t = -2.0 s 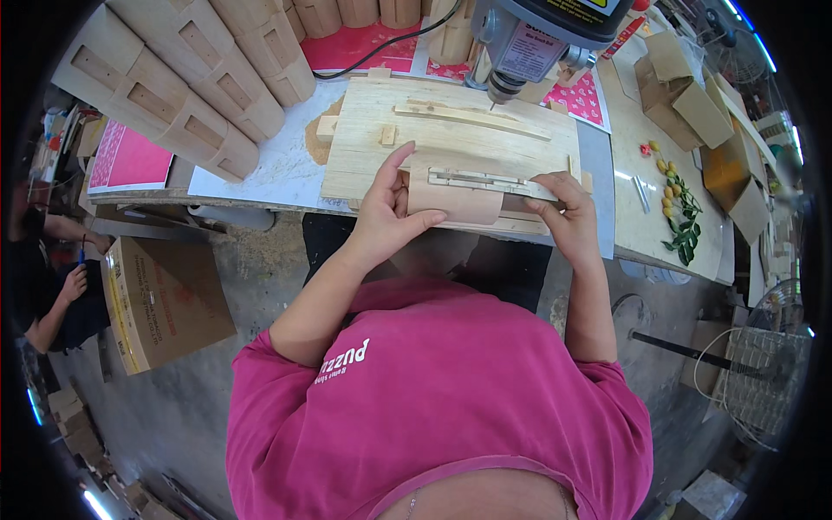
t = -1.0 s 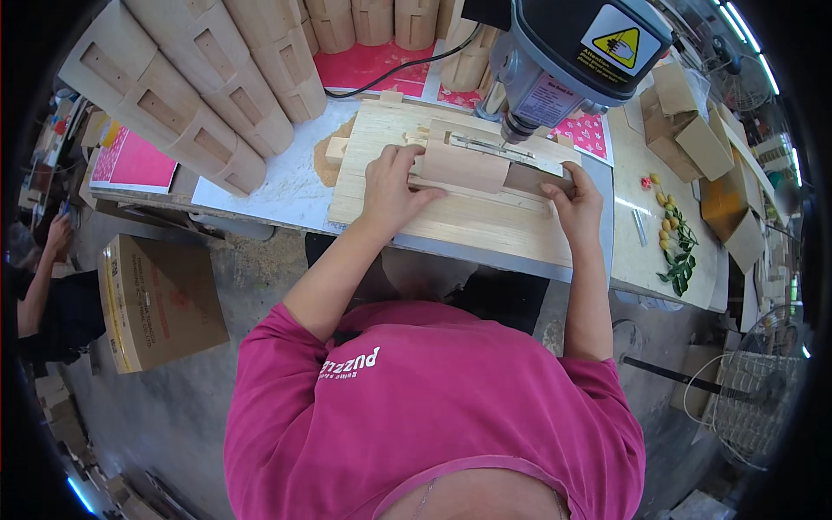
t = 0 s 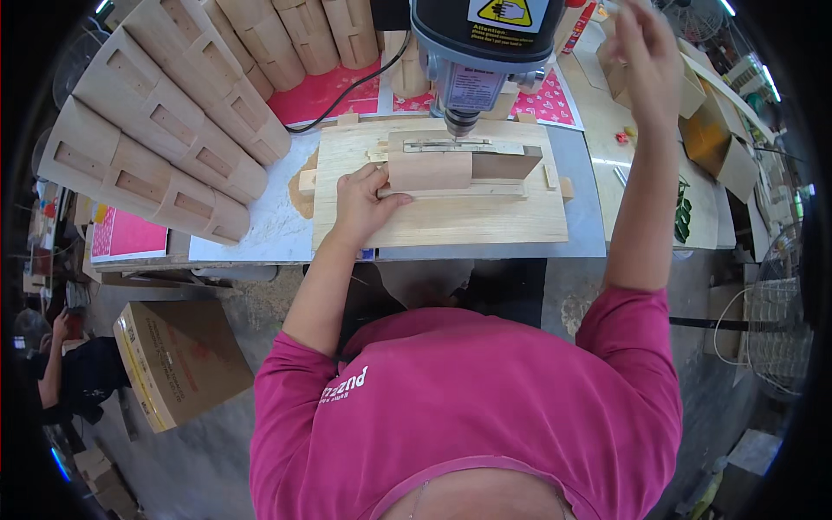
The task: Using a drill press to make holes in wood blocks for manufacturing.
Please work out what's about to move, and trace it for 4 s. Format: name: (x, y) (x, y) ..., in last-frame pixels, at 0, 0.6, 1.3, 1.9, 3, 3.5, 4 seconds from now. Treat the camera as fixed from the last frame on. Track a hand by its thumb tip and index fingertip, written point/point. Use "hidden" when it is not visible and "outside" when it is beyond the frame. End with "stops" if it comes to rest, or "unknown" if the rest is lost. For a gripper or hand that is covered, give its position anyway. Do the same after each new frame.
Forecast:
rounded wooden block with slots: (430, 166) (429, 168) (432, 168) (457, 167) (455, 166) (347, 247) (365, 241)
wooden drilling jig with guide arm: (491, 170) (490, 170) (494, 170) (517, 170) (515, 170) (508, 274) (489, 244)
drill press feed lever with red knob: (569, 12) (547, 89) (561, 69) (558, 81) (561, 13) stops
left hand: (410, 203)/(403, 170) (406, 203)/(399, 175) (413, 203)/(404, 179) (434, 199)/(422, 178) (436, 199)/(420, 170) (325, 243)/(319, 239) (328, 218)/(335, 239)
right hand: (615, 29)/(612, 15) (573, 86)/(569, 83) (576, 33)/(580, 57) (572, 66)/(577, 87) (545, 69)/(544, 46) (531, 241)/(528, 236) (543, 247)/(545, 225)

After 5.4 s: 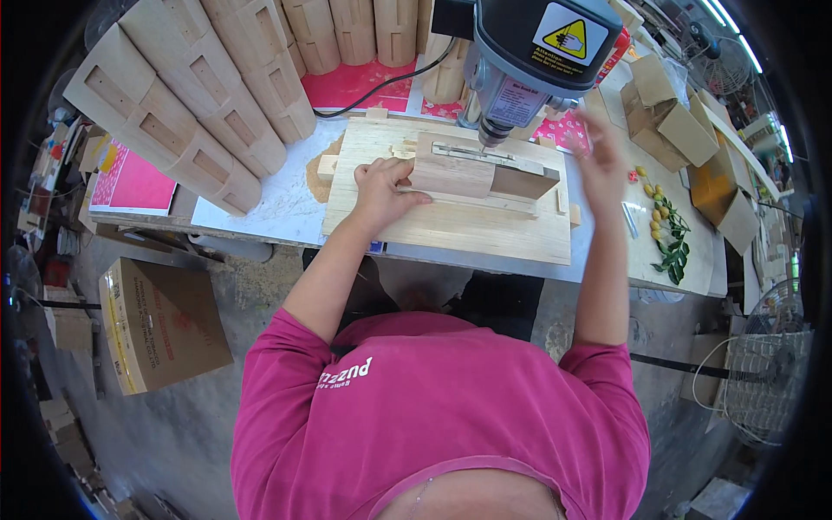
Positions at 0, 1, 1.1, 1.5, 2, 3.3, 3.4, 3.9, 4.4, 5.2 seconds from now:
rounded wooden block with slots: (454, 170) (454, 171) (453, 170) (482, 175) (481, 175) (464, 214) (419, 238) (369, 239) (438, 244) (466, 171)
wooden drilling jig with guide arm: (512, 186) (510, 184) (511, 184) (537, 192) (537, 191) (524, 233) (511, 266) (483, 276) (502, 261) (521, 185)
drill press feed lever with red knob: (610, 55) (565, 139) (565, 140) (606, 55) (585, 127) (612, 51) stops
left hand: (427, 204)/(414, 176) (427, 203)/(423, 169) (426, 203)/(422, 171) (454, 205)/(450, 173) (452, 206)/(448, 174) (425, 241)/(421, 215) (386, 254)/(379, 231) (337, 210)/(335, 233) (410, 226)/(404, 233) (436, 202)/(429, 164)
right hand: (567, 138)/(579, 114) (549, 168)/(546, 159) (554, 166)/(551, 162) (604, 11)/(604, 27) (592, 144)/(586, 151) (540, 228)/(543, 211) (540, 251)/(539, 240) (526, 276)/(531, 256) (523, 258)/(526, 237) (524, 180)/(534, 159)

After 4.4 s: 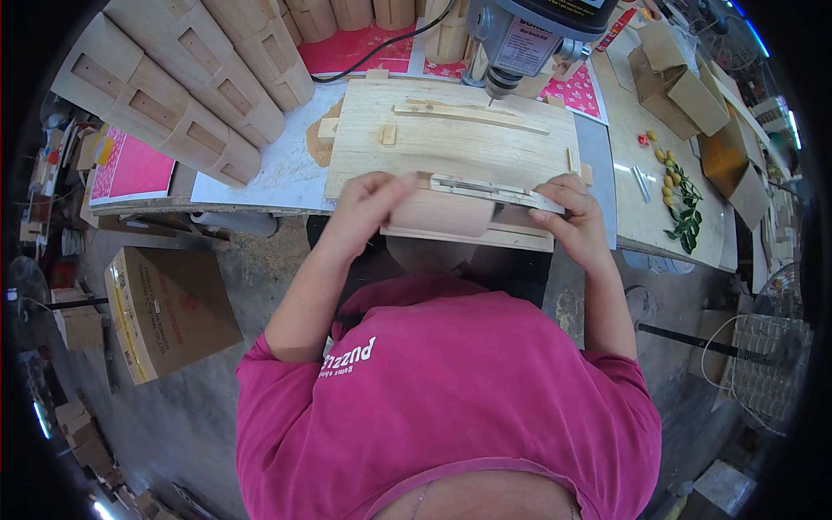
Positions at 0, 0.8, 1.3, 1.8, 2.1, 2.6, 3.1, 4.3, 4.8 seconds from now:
rounded wooden block with slots: (443, 204) (470, 130) (457, 130) (456, 130) (457, 129) (488, 134) (489, 137) (474, 151) (295, 176)
wooden drilling jig with guide arm: (511, 221) (527, 143) (520, 145) (517, 144) (518, 143) (547, 150) (545, 150) (544, 188) (500, 237)
drill press feed lever with red knob: (618, 5) (618, 5) (618, 5) (588, 79) (573, 90) outside (587, 91) outside outside
left hand: (413, 186)/(407, 193) (440, 163)/(431, 124) (429, 162)/(424, 130) (426, 163)/(422, 133) (427, 162)/(423, 132) (457, 164)/(453, 130) (457, 165)/(451, 139) (446, 179)/(435, 154) (247, 170)/(266, 160)
right hand: (533, 217)/(535, 196) (531, 138)/(541, 117) outside (596, 103)/(592, 105) (558, 123)/(556, 118) outside (578, 128)/(572, 123) (560, 177)/(561, 165) (527, 207)/(526, 206)

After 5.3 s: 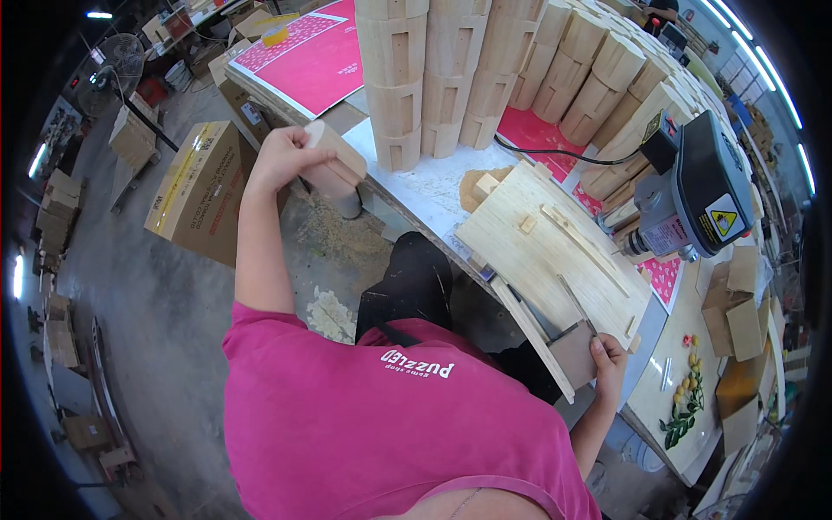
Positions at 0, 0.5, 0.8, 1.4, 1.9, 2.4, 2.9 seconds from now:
rounded wooden block with slots: (331, 160) (335, 152) (343, 158) (330, 134) (345, 169) (435, 171) (437, 169)
wooden drilling jig with guide arm: (556, 344) (551, 344) (553, 341) (561, 341) (529, 354) (527, 350) (584, 371)
left hand: (331, 155)/(316, 152) (331, 158)/(318, 143) (339, 164)/(322, 153) (332, 141)/(323, 126) (341, 174)/(328, 159) (432, 194)/(429, 170) (434, 183)/(435, 154)
right hand: (594, 340)/(591, 339) (589, 342)/(587, 343) (589, 340)/(587, 340) (595, 340)/(592, 338) (572, 358)/(575, 351) (570, 360)/(575, 352) (628, 403)/(632, 392)

